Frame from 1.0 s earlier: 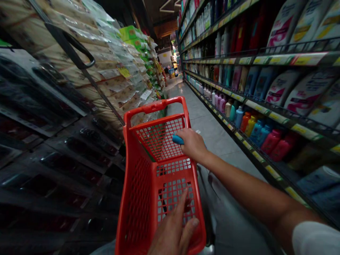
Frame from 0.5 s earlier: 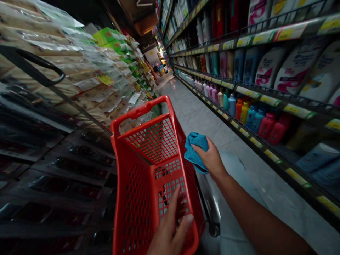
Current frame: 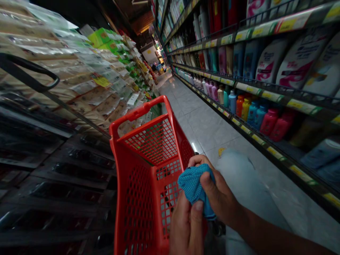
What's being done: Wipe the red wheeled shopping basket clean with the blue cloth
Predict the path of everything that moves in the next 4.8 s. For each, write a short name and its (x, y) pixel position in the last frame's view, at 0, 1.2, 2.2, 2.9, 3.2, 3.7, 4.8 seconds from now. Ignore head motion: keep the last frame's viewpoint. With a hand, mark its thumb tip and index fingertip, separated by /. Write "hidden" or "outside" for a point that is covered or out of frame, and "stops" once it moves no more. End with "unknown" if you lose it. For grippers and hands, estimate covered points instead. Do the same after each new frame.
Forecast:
red wheeled shopping basket: (154, 177) (155, 166) (157, 162) (157, 159) (160, 152) (160, 148) (156, 155)
blue cloth: (195, 186) (190, 179) (193, 192) (203, 230) (202, 231) (196, 236) (187, 177)
left hand: (194, 206)/(189, 184) (178, 173)/(174, 165) (182, 197)/(176, 179) (181, 179)/(172, 170) (180, 173)/(174, 164) (178, 169)/(173, 161) (174, 185)/(172, 173)
right hand: (199, 176)/(188, 173) (193, 183)/(185, 169) (194, 204)/(188, 181) (200, 213)/(195, 201) (195, 215)/(192, 203) (191, 213)/(190, 202) (185, 178)/(184, 171)

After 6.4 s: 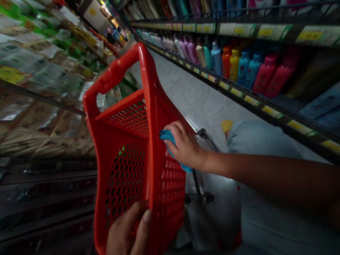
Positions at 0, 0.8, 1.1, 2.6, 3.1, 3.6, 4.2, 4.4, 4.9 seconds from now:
red wheeled shopping basket: (141, 156) (142, 149) (134, 151) (130, 153) (129, 159) (135, 152) (99, 191) (98, 195) (98, 207)
blue cloth: (170, 141) (169, 132) (169, 144) (182, 150) (176, 132) (184, 138) (201, 152) (199, 170) hidden
left hand: (148, 213)/(149, 201) (154, 167)/(151, 169) (151, 166)/(147, 167) (147, 159)/(146, 162) (148, 168)/(147, 168) (144, 184)/(145, 177) (154, 161)/(147, 144) (159, 162)/(152, 144) (145, 202)/(142, 190)
right hand: (168, 139)/(163, 131) (165, 135)/(160, 125) (167, 140)/(162, 132) (183, 141)/(182, 138) (173, 115)/(175, 111) unknown

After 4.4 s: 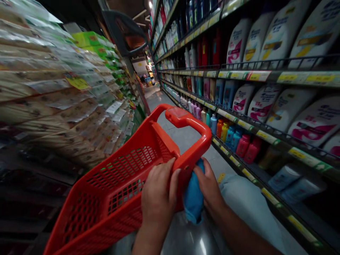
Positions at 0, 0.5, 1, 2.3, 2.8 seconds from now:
red wheeled shopping basket: (133, 181) (129, 189) (116, 200) (109, 196) (117, 192)
blue cloth: (194, 194) (217, 193) (210, 161) hidden (203, 132)
left hand: (176, 173)/(175, 160) (159, 198)/(163, 186) (154, 213)/(153, 199) (145, 230)/(146, 212) (149, 219)/(149, 205)
right hand: (195, 162)/(195, 155) (198, 166)/(194, 155) (181, 153)/(177, 143) unknown

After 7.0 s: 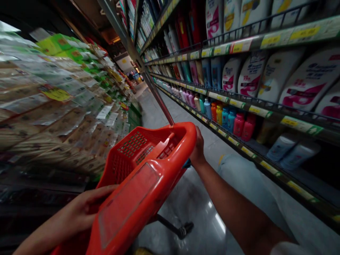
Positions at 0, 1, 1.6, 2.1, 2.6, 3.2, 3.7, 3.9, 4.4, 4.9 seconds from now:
red wheeled shopping basket: hidden (121, 211) (126, 212) (126, 204) (126, 197) (125, 194) (123, 196) (124, 195) (121, 196) (121, 198)
blue cloth: (187, 164) (183, 198) (184, 219) (186, 220) (175, 234) (149, 206) (152, 201) (171, 174) (158, 187) (165, 171)
right hand: (187, 134)/(187, 129) (171, 176)/(170, 170) (176, 190)/(175, 186) (185, 191)/(186, 190) (174, 207)/(173, 201) (149, 205)/(146, 192) (159, 189)/(151, 181) (171, 171)/(169, 163) (163, 193)/(160, 183) (167, 164)/(168, 157)

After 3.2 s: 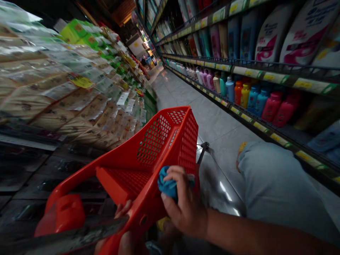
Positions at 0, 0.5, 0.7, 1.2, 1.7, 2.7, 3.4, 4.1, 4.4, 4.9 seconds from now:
red wheeled shopping basket: (146, 170) (144, 172) (145, 171) (143, 172) (143, 173) (146, 158) (143, 170) (145, 180) (146, 174) (153, 164)
blue cloth: (169, 183) (171, 179) (188, 156) (175, 167) (182, 153) (187, 139) (177, 184) (194, 169) (201, 158) (202, 160)
left hand: (127, 223)/(124, 211) (121, 227)/(120, 216) (118, 229)/(116, 216) (114, 229)/(107, 217) (188, 190)/(190, 177) (159, 154)/(160, 159) (165, 149)/(162, 156) (170, 165)/(169, 172) (172, 167)/(170, 174) (174, 162)/(169, 169)
right hand: (169, 182)/(165, 170) (177, 168)/(169, 161) (188, 153)/(186, 145) (180, 172)/(177, 163) (183, 146)/(184, 140) (189, 133)/(188, 127) (179, 190)/(175, 180) (197, 160)/(198, 153) (206, 147)/(208, 141) (204, 157)/(203, 152)

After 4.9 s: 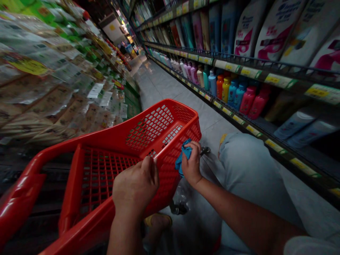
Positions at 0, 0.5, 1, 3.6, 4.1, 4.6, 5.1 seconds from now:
red wheeled shopping basket: (127, 166) (124, 169) (124, 170) (139, 159) (136, 161) (139, 158) (139, 165)
blue cloth: (183, 157) (187, 151) (180, 149) (215, 168) (205, 167) (209, 190) (206, 178)
left hand: (152, 161)/(148, 170) (149, 165)/(143, 173) (151, 161)/(147, 170) (212, 180)/(203, 178) (199, 179)/(194, 187) (200, 177)/(196, 188) (200, 194)/(196, 204)
right hand: (186, 154)/(184, 148) (189, 145)/(191, 138) (183, 151)/(180, 144) (211, 155)/(208, 145) (201, 146)/(199, 138) (203, 167)/(200, 159) (203, 157)/(202, 152)

